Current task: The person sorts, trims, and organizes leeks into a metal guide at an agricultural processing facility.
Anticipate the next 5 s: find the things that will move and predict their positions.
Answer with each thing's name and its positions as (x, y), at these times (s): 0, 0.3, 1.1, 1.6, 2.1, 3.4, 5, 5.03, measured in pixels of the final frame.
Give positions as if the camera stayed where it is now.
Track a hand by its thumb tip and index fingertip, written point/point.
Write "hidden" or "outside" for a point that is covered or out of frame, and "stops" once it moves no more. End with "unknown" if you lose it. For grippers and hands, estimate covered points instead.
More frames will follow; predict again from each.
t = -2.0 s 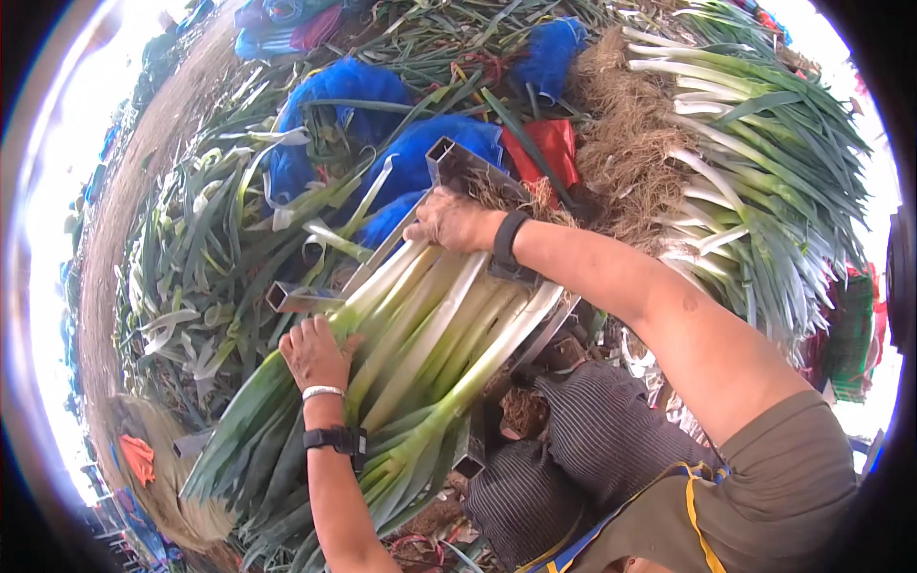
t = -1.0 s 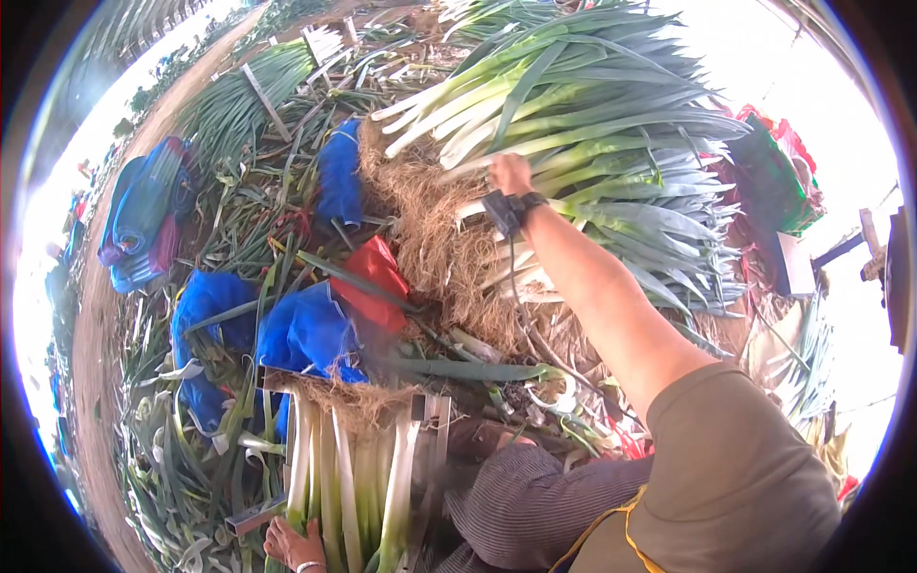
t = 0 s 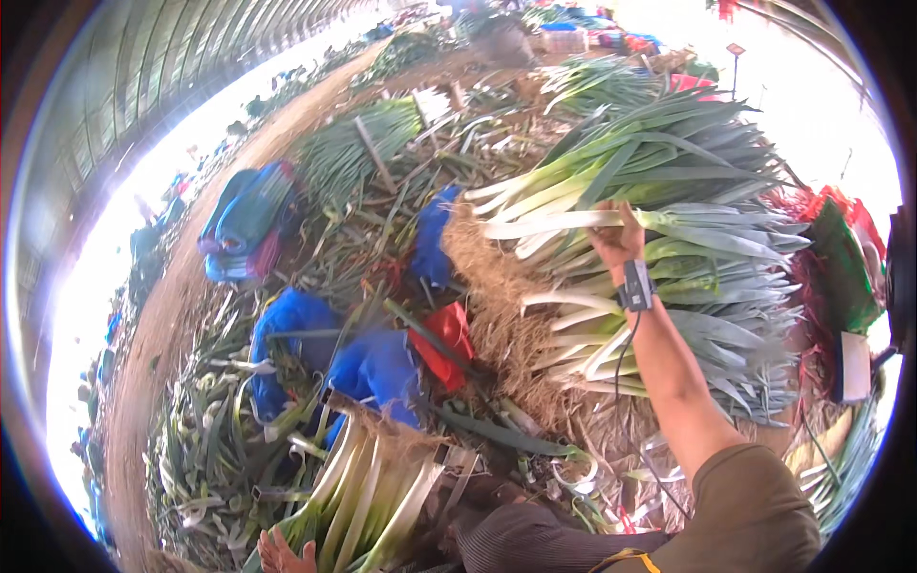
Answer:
leek with a thick white stalk: (628, 219) (617, 239) (474, 271) (315, 396) (319, 538) (307, 504) (314, 506) (314, 506)
left hand: (313, 541)/(275, 524) (328, 523)/(296, 497) (397, 531)/(373, 507) (329, 534)/(249, 511) (279, 554)/(260, 521) (312, 520)/(284, 497) (314, 527)/(296, 503) (316, 526)/(297, 502)
right hand: (623, 203)/(617, 206) (593, 210)/(584, 216) (393, 242)/(399, 206) (356, 439)/(326, 404) (400, 510)/(359, 501) (360, 417)/(357, 413) (353, 439)/(337, 433) (354, 434)/(339, 428)

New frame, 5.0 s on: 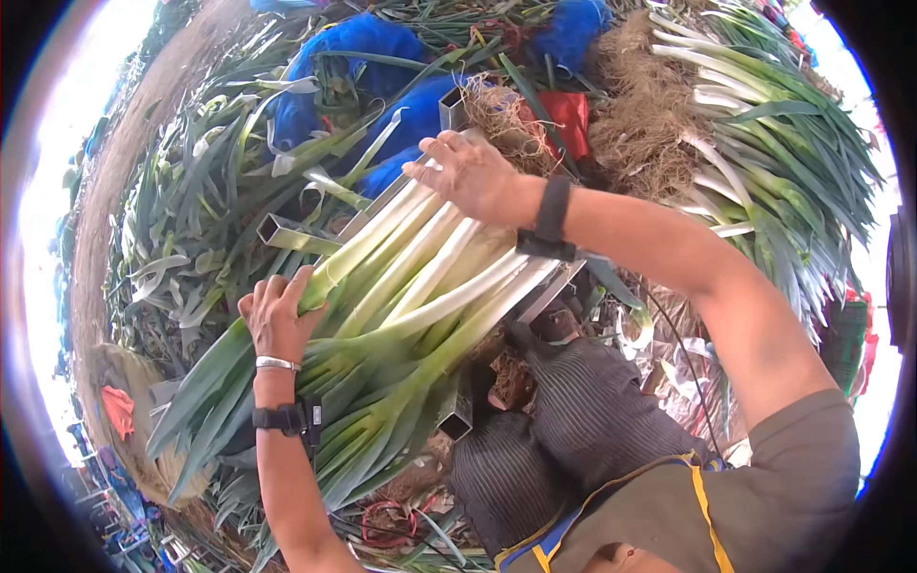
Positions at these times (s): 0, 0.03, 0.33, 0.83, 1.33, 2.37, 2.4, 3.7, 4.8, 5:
leek with a curved white stalk: (749, 205) (749, 205) (749, 205) (749, 205) (749, 205) (735, 193) (737, 195) hidden (270, 355) (288, 338)
left hand: (319, 311)/(305, 267) (321, 310)/(306, 267) (329, 302)/(314, 260) (331, 299)/(309, 257) (361, 356)/(341, 333) (317, 294)/(307, 288) (316, 289)/(308, 285) unknown
right hand: (438, 182)/(417, 167) (440, 177)/(418, 162) (441, 168)/(434, 163) (437, 178)/(412, 170) (486, 272)/(478, 271) (720, 205)/(731, 183) (722, 207)/(731, 185) unknown

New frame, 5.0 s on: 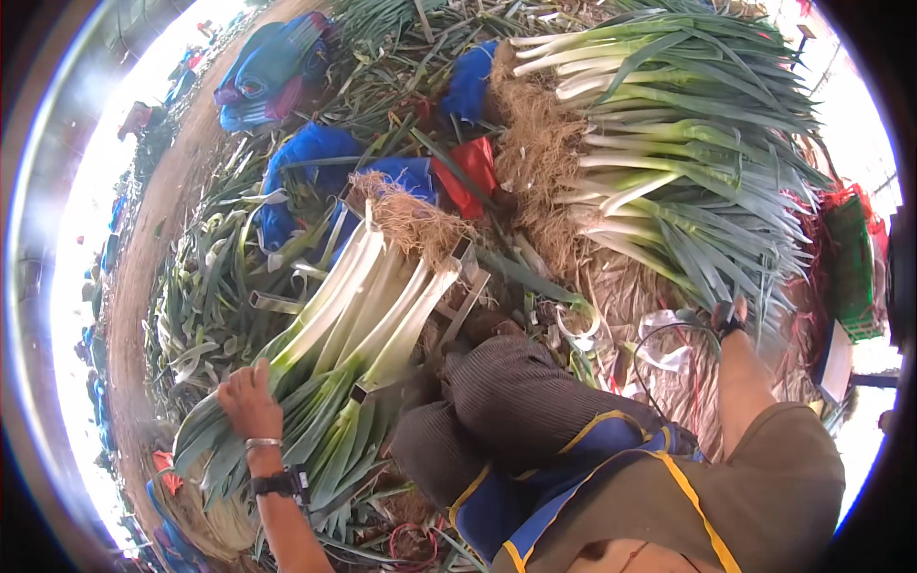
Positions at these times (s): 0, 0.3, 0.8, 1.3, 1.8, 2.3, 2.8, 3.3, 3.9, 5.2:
leek with a curved white stalk: (279, 364) (302, 325) stops
pair of leeks: hidden hidden (667, 181) (694, 192) (650, 198) (697, 180) (793, 51) hidden hidden (317, 327)
left hand: (263, 386)/(264, 360) (336, 362)/(322, 345) (342, 361)/(331, 353) (335, 359)/(322, 342) (337, 370)/(325, 344) (336, 368)/(322, 341) (361, 248)/(319, 164) unknown
right hand: (735, 290)/(727, 294) (675, 269)/(683, 264) (638, 209)/(630, 196) (664, 216)/(657, 205) (620, 233)/(611, 220) (668, 208)/(670, 188) unknown

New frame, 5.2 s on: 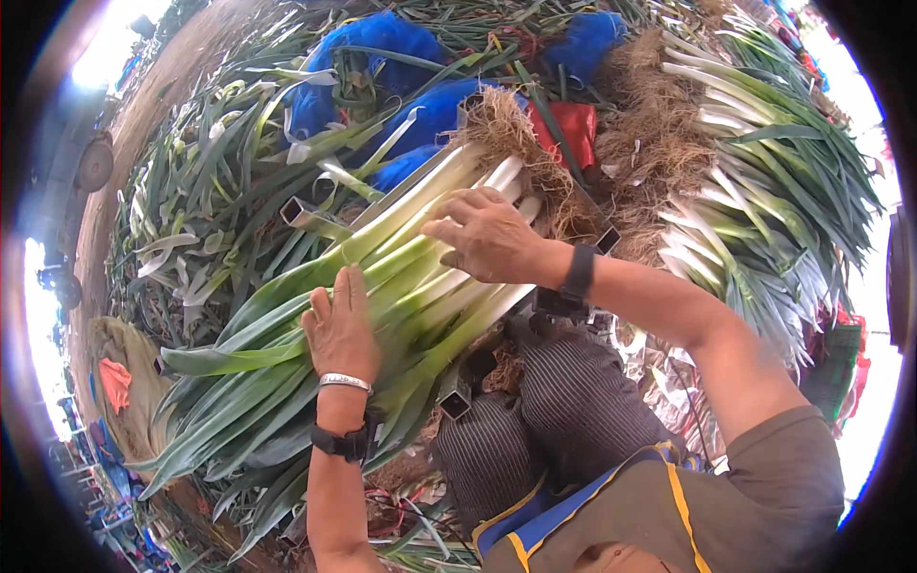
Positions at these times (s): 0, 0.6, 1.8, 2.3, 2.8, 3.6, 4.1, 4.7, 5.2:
pair of leeks: (380, 279) (372, 286) (392, 297) stops
leek with broad green leaves: hidden hidden (742, 260) (729, 278) (891, 275) (809, 350) (573, 339) (608, 483) (342, 385)
left hand: (353, 331)/(351, 265) (345, 343)/(300, 296) (220, 381)/(206, 360) (195, 355)/(191, 333) (476, 320)/(387, 201) (642, 312)/(779, 187) (519, 370)/(560, 308) (511, 485)/(547, 433) (267, 443)/(273, 365)
right hand: (448, 247)/(437, 223) (435, 230)/(428, 218) (481, 194)/(474, 170) (702, 266)/(702, 251) (825, 196)/(836, 176) (788, 102)/(799, 113) (632, 164)/(641, 165) (670, 221)/(662, 222) (668, 313)/(671, 311)

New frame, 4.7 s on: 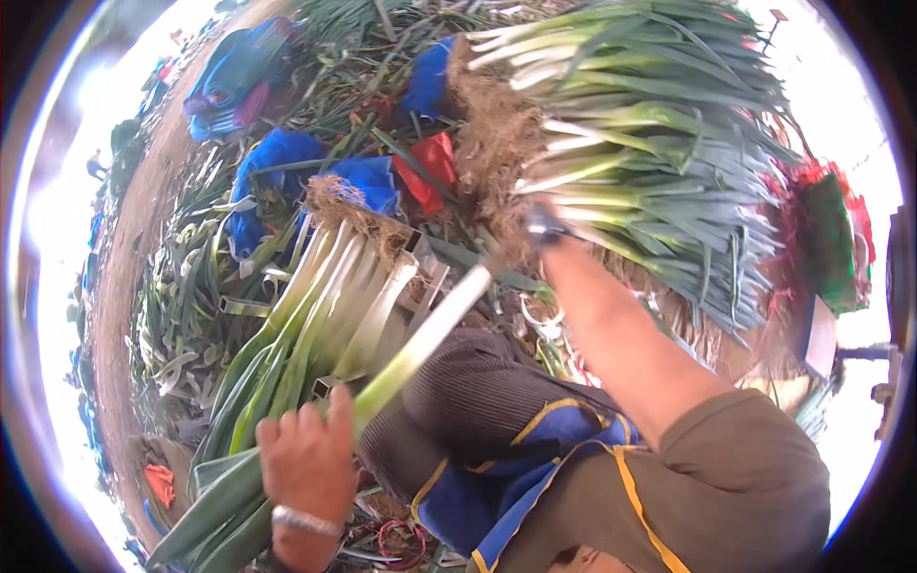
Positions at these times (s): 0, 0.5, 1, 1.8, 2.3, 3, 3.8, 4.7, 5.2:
leek with broad green leaves: (361, 408) (229, 374) (262, 349) (278, 322) (278, 322) hidden hidden hidden hidden
long leek with roots: hidden hidden hidden (593, 188) (599, 199) outside (133, 217) (320, 402) (339, 384)
left hand: (332, 430)/(337, 386) (218, 430)/(204, 372) (261, 379)/(250, 344) (278, 349)/(271, 333) (277, 350)/(269, 333) (302, 291)/(262, 230) (121, 342)/(76, 246) (330, 451)/(291, 409) (345, 444)/(306, 403)
right hand: (520, 199)/(516, 203) (591, 275)/(594, 273) (575, 281)/(577, 281) (580, 201)/(568, 184) (583, 201)/(575, 194) outside outside (397, 260)/(391, 258) (393, 262)/(398, 267)

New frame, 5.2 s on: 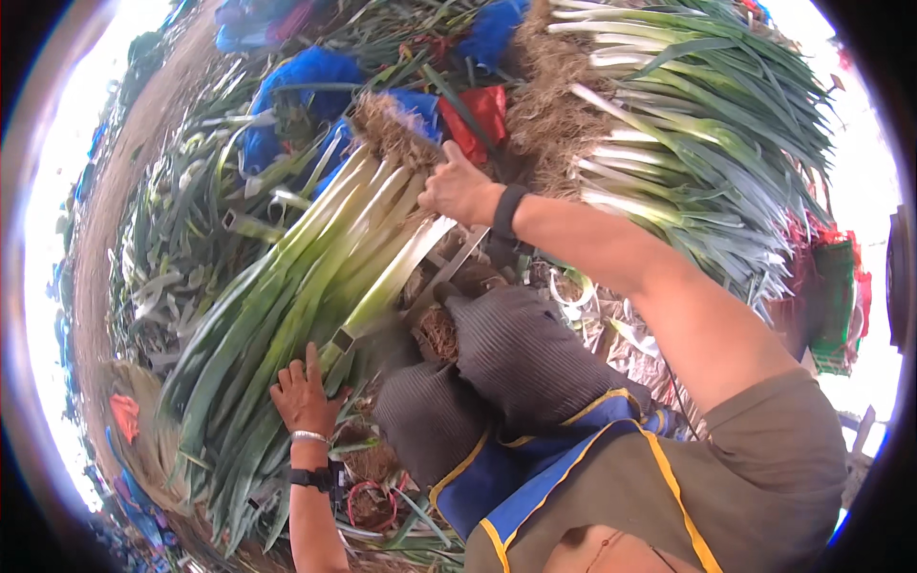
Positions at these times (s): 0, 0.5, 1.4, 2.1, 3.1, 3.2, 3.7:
long leek with roots: (351, 327) (364, 310) stops
slender leek with roots: hidden (670, 239) (674, 242) (663, 256) hidden hidden (191, 292)
left hand: (342, 395)/(306, 343) (332, 398)/(299, 342) (322, 401)/(286, 353) (281, 394)/(276, 375) unknown
right hand: (440, 199)/(442, 206) (474, 132)/(468, 137) (622, 231)/(619, 223) (620, 258)/(617, 251) unknown

